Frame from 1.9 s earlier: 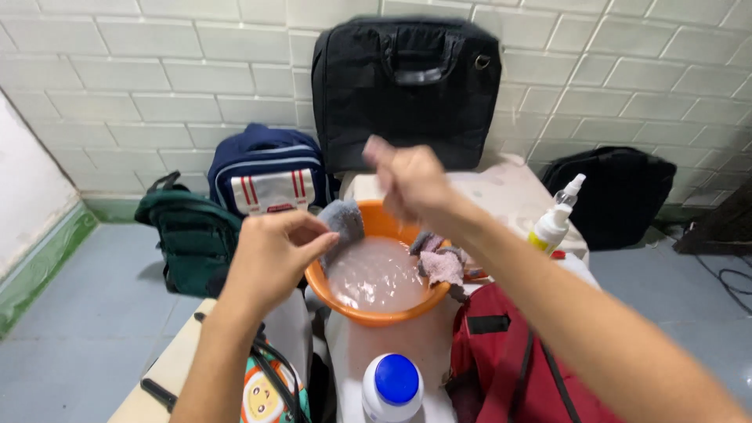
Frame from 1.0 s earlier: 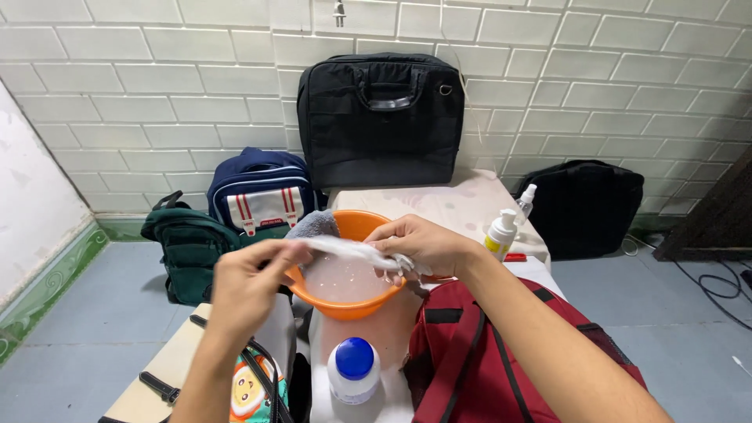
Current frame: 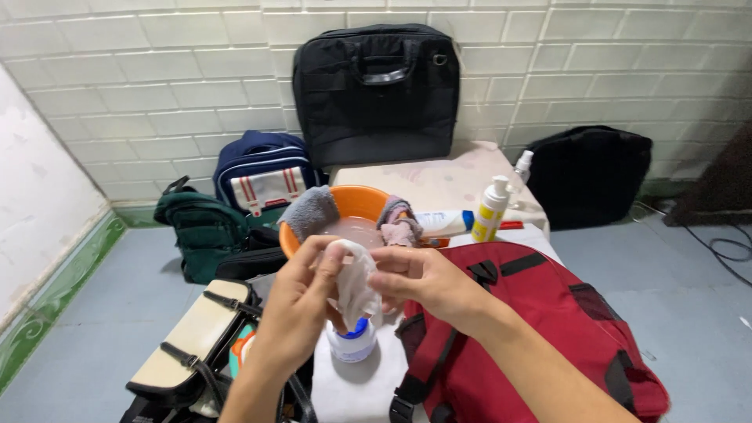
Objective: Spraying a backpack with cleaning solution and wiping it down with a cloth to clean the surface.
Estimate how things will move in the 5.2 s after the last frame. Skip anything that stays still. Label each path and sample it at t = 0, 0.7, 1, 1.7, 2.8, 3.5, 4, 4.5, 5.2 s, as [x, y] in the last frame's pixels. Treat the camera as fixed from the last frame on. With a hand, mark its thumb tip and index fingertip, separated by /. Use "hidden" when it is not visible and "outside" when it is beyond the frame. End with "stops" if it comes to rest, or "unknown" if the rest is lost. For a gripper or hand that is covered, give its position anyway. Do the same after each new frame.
white wet wipe: [356, 282] [502, 336] [514, 323] [496, 329] [485, 319] [546, 305] [597, 274] [514, 319] [508, 250]
left hand: [334, 251]/[355, 252] [473, 301]/[473, 288] [468, 306]/[467, 305] [460, 308]/[465, 308] [467, 310]/[455, 293] [464, 360]/[457, 320] [469, 353]/[457, 321] [467, 351]/[457, 319] [473, 365]/[457, 321]
right hand: [373, 280]/[357, 263] [525, 315]/[510, 304] [551, 312]/[519, 296] [520, 318]/[498, 320] [505, 362]/[502, 285] [532, 330]/[516, 296] [624, 264]/[611, 247] [527, 348]/[504, 325] [500, 279]/[510, 247]

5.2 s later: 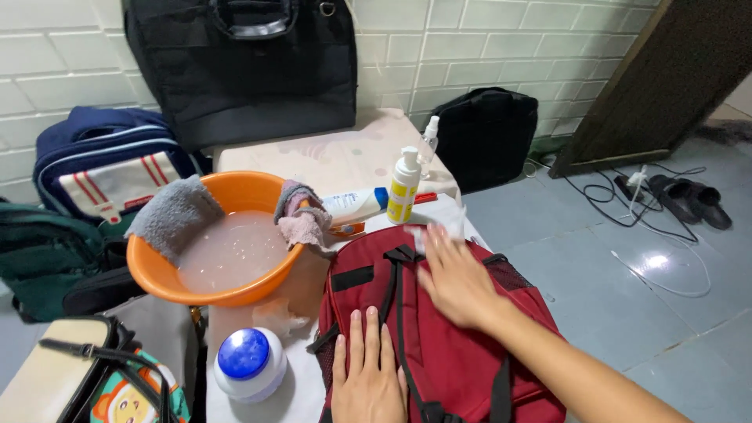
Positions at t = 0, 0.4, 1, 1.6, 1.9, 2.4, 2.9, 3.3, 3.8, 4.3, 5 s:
white wet wipe: [427, 236] [403, 235] [371, 245] [346, 268] [409, 238] [360, 307] [340, 296] [339, 295] [345, 309] [336, 315] [390, 251]
left hand: [403, 371]/[381, 326] [404, 367]/[380, 326] [408, 368]/[383, 327] [414, 374]/[392, 343] [402, 371]/[364, 328] [410, 374]/[385, 340] [416, 378]/[380, 337] [415, 378]/[377, 333] [417, 380]/[380, 332] [416, 377]/[390, 340] [384, 377]/[379, 336]
right hand: [422, 270]/[429, 232] [420, 253]/[410, 231] [357, 282]/[343, 259] [350, 276]/[349, 272] [414, 203]/[412, 204] [368, 339]/[355, 329] [346, 294]/[332, 290] [353, 292]/[340, 289] [341, 294]/[338, 293] [356, 324]/[337, 321] [402, 248]/[389, 232]

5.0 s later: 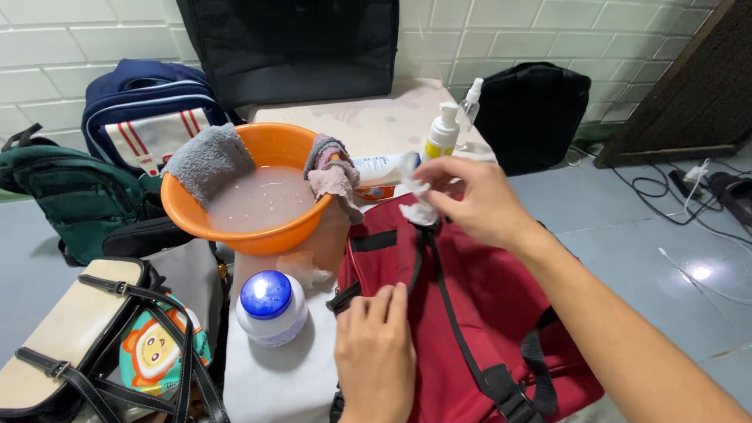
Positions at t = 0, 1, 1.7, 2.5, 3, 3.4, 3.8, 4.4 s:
white wet wipe: [417, 200] [388, 218] [381, 281] [389, 239] [384, 219] [374, 276] [365, 294] [418, 292]
left hand: [401, 327]/[399, 285] [398, 311]/[379, 291] [399, 331]/[359, 279] [403, 321]/[351, 280] [404, 322]/[343, 281] [405, 322]/[344, 280] [397, 336]/[339, 281] [410, 342]/[360, 294]
right hand: [430, 197]/[418, 180] [398, 236]/[392, 233] [387, 298]/[375, 288] [411, 240]/[405, 235] [402, 226]/[396, 222] [402, 289]/[387, 280] [391, 314]/[376, 307] [440, 297]/[422, 286]

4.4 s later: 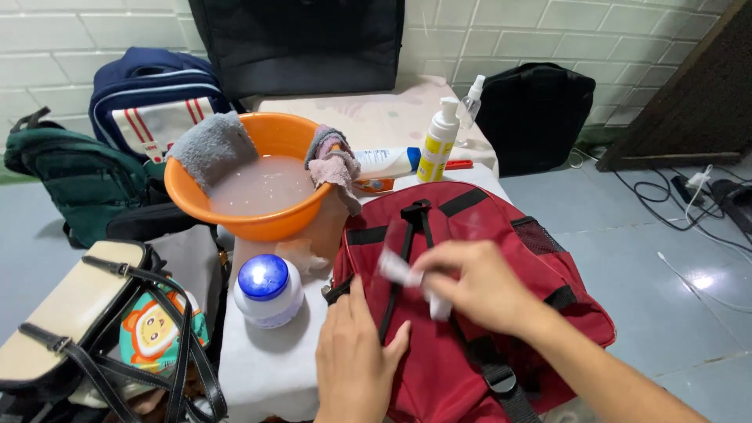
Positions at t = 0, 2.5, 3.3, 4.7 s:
white wet wipe: [410, 278] [434, 265] [420, 228] [418, 245]
left hand: [403, 328]/[356, 280] [363, 340]/[323, 301] [389, 238]/[403, 212] [397, 237]/[409, 226]
right hand: [431, 284]/[414, 273] [458, 271]/[438, 260] [435, 225]/[425, 226] [429, 235]/[422, 238]

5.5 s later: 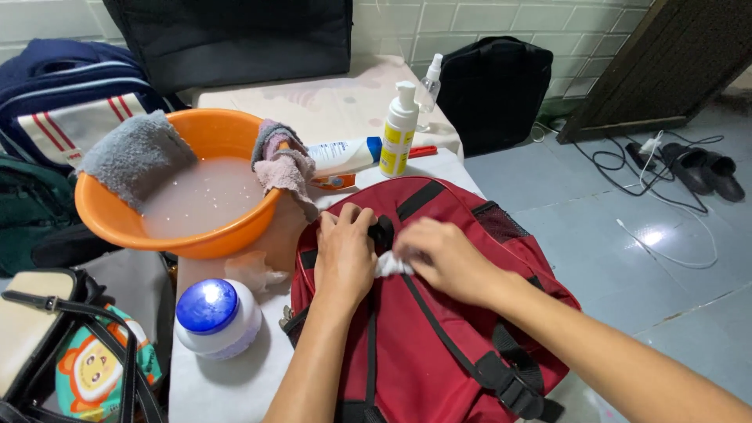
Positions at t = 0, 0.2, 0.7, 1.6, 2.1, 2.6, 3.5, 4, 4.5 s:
white wet wipe: [394, 264] [427, 338] [391, 235] [396, 268] [408, 217] [407, 191] [398, 195] [387, 194] [374, 196]
red backpack with black straps: [429, 300] [429, 300] [429, 300] [429, 300] [429, 300] [429, 300] [442, 286] [439, 283] [440, 281]
left hand: [367, 236]/[374, 225] [363, 235]/[374, 224] [366, 234]/[375, 225] [364, 236]/[374, 224] [372, 241]/[372, 223] [352, 211]/[360, 223] [376, 213]/[403, 174] [351, 201]/[371, 191] [353, 209]/[355, 178]
right hand: [411, 254]/[402, 258] [454, 328]/[450, 334] [399, 222]/[392, 223] [414, 259]/[408, 259] [409, 246]/[400, 244] [415, 210]/[407, 195] [396, 223]/[395, 212] [387, 205]/[382, 194] [377, 223]/[370, 201]

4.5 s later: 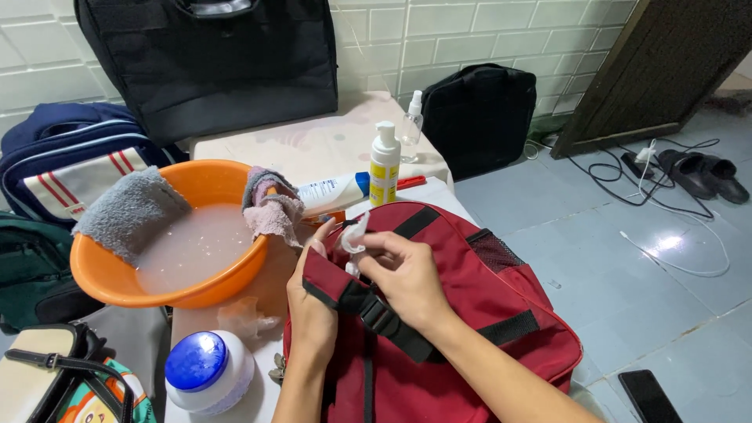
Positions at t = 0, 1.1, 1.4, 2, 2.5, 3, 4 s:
white wet wipe: [354, 239] [364, 241] [361, 234] [372, 237] [369, 240] [370, 238] [395, 260]
left hand: [332, 255]/[334, 222] [329, 252]/[350, 288] [331, 254]/[346, 291] [335, 256]/[361, 271] [342, 257]/[354, 235] [372, 275]/[363, 226] [338, 260]/[352, 237]
right hand: [359, 265]/[351, 243] [368, 239]/[364, 225] [362, 240]/[357, 229] [369, 237]/[365, 226] [373, 249]/[367, 235] [372, 259]/[366, 239] [388, 277]/[381, 251]

